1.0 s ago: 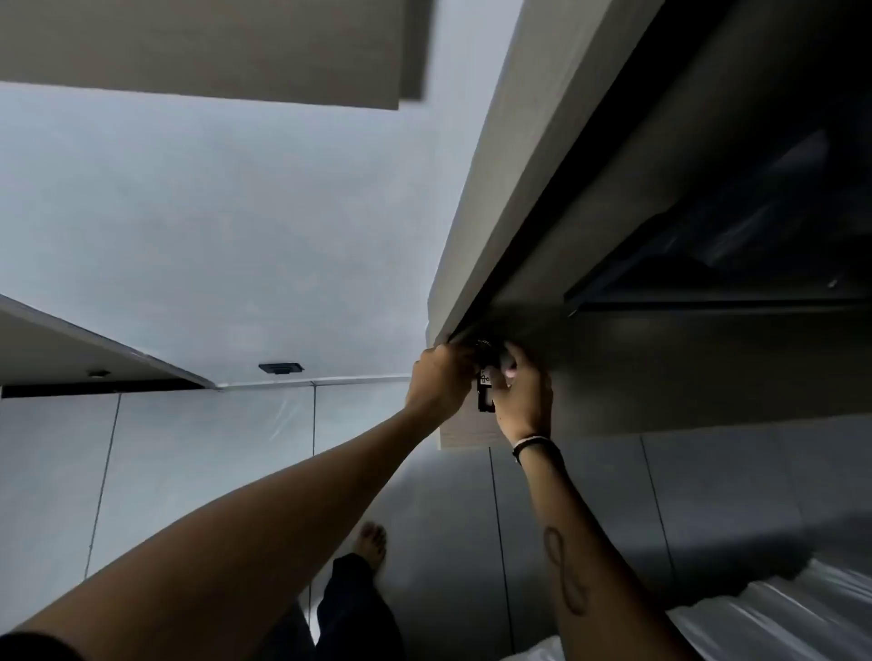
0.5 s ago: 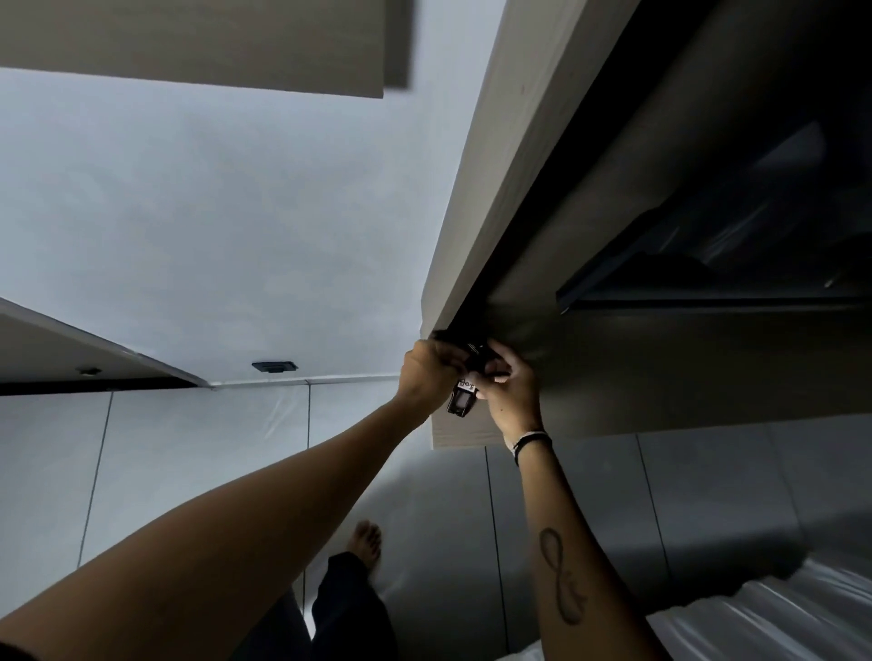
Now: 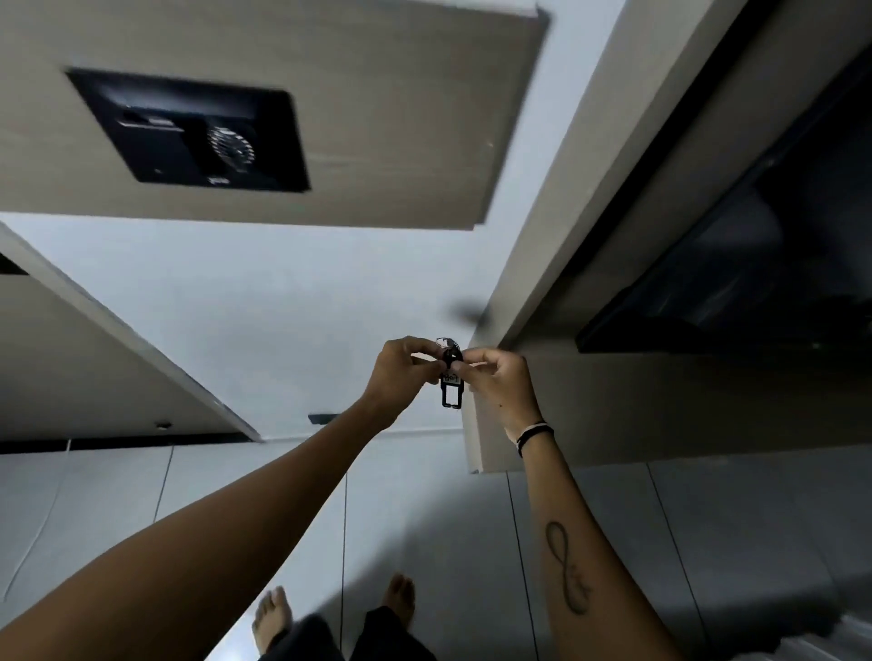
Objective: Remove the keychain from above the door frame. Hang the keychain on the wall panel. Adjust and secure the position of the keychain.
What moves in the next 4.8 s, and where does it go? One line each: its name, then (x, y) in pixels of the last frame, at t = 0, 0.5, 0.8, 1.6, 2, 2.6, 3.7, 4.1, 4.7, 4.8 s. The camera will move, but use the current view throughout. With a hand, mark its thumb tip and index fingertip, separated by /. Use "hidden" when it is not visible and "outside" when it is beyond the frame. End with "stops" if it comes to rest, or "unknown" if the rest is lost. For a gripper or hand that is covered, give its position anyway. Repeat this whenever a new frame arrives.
keychain with black tag: (451, 373) (281, 255) (108, 80) hidden outside outside (100, 68) (108, 67) (94, 66) (94, 66)
left hand: (438, 372)/(443, 365) (264, 252)/(257, 236) (94, 49)/(33, 1) unknown
right hand: (455, 370)/(459, 368) (288, 242)/(293, 228) (128, 59)/(161, 28) unknown

